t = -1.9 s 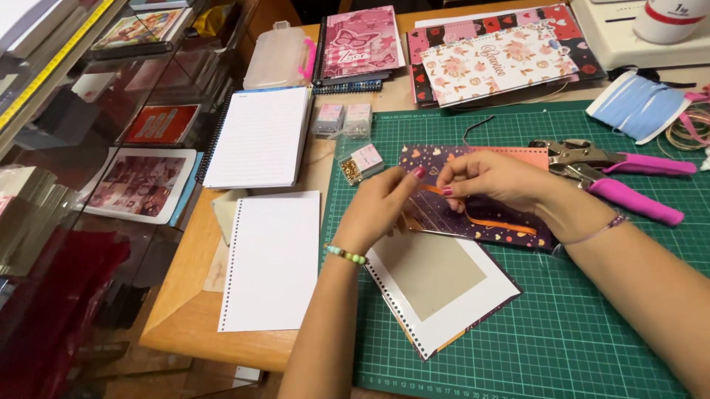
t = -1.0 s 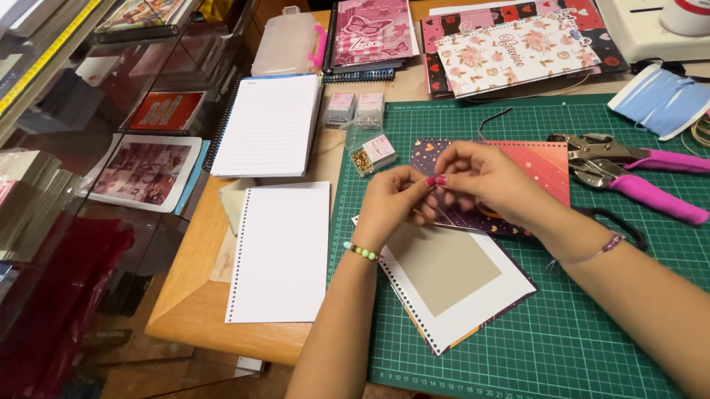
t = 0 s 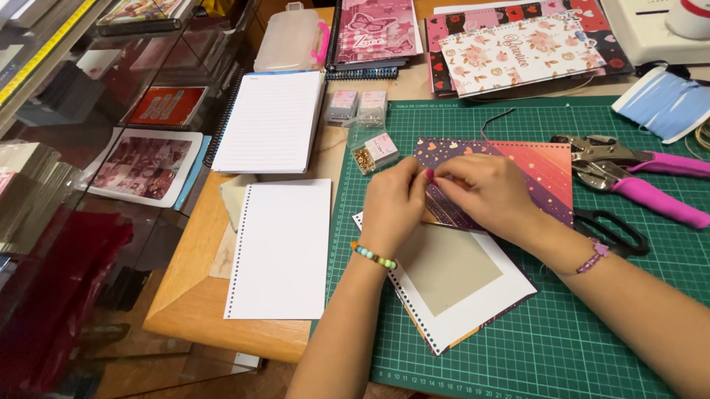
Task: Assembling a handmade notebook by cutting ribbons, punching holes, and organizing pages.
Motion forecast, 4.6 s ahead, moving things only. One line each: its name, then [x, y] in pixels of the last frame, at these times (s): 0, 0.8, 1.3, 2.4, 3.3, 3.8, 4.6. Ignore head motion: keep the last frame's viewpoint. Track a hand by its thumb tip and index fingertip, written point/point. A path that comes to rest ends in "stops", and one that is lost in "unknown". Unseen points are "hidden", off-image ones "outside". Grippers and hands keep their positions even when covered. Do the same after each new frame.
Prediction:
purple patterned notebook cover: [496, 186] [489, 190] [485, 175] [449, 165] [448, 163] [457, 161] [483, 167]
orange elastic ribbon: [466, 185] [511, 194] [506, 185] [454, 193] [464, 192] [458, 188] [493, 188]
left hand: [424, 172]/[422, 181] [434, 225]/[418, 217] [411, 168]/[391, 154] [404, 151]/[391, 121] [426, 160]/[410, 122] [428, 161]/[425, 145] [428, 162]/[438, 148]
right hand: [441, 179]/[437, 178] [448, 143]/[456, 146] [464, 119]/[464, 121] [418, 134]/[409, 130] [422, 139]/[427, 150] [420, 139]/[431, 140] [450, 144]/[449, 140]

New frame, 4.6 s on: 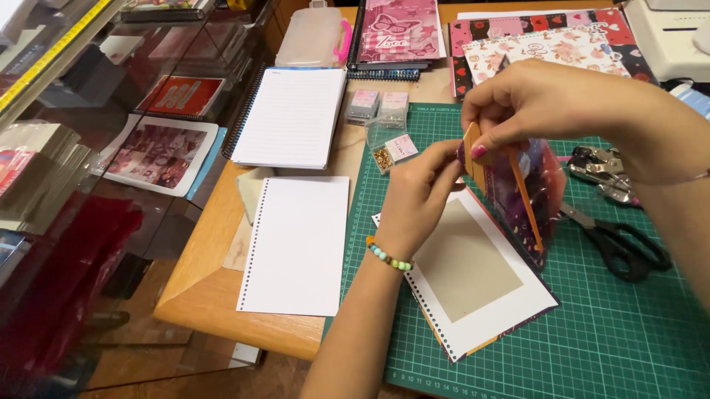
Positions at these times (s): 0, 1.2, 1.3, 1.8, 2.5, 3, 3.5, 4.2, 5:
purple patterned notebook cover: [517, 172] [512, 119] [549, 126] [530, 163] [512, 175] [502, 180] [516, 187] [503, 182] [491, 214]
orange elastic ribbon: [522, 194] hidden hidden [639, 223] [610, 227] [595, 232] [606, 246] [595, 237] [571, 88]
left hand: [460, 164]/[471, 150] [490, 120]/[493, 125] [525, 75]/[521, 65] [541, 57]/[519, 61] [518, 85]/[498, 79] [499, 79]/[495, 86] [522, 82]/[515, 92] [518, 76]/[505, 87] [554, 112]/[544, 125]
right hand: [481, 148]/[480, 143] [563, 130]/[541, 114] [575, 116]/[566, 82] [553, 124]/[545, 96] [528, 133]/[520, 109] [520, 134]/[514, 114] [536, 96]/[559, 119] [555, 105]/[546, 117] [575, 86]/[584, 102]

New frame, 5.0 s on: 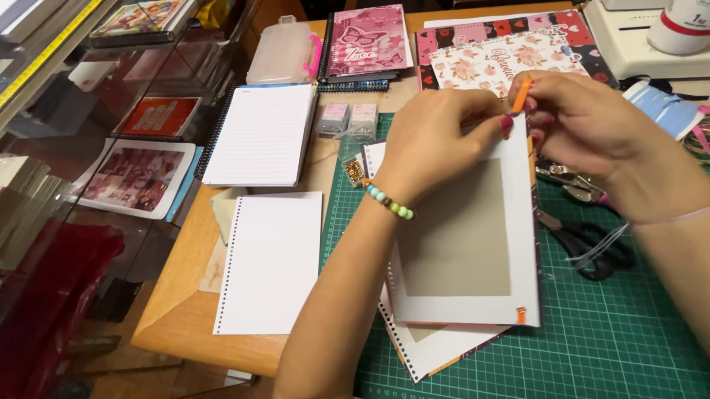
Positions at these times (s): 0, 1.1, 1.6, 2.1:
purple patterned notebook cover: [455, 222] [502, 152] [541, 67] [556, 83]
orange elastic ribbon: [521, 95] [559, 59] [542, 110] [629, 97]
left hand: [503, 121]/[496, 132] [522, 68]/[522, 54] [485, 103]/[519, 145] [481, 174]/[481, 181]
right hand: [525, 92]/[534, 108] [533, 67]/[536, 74] [552, 131]/[552, 94] [495, 183]/[493, 161]

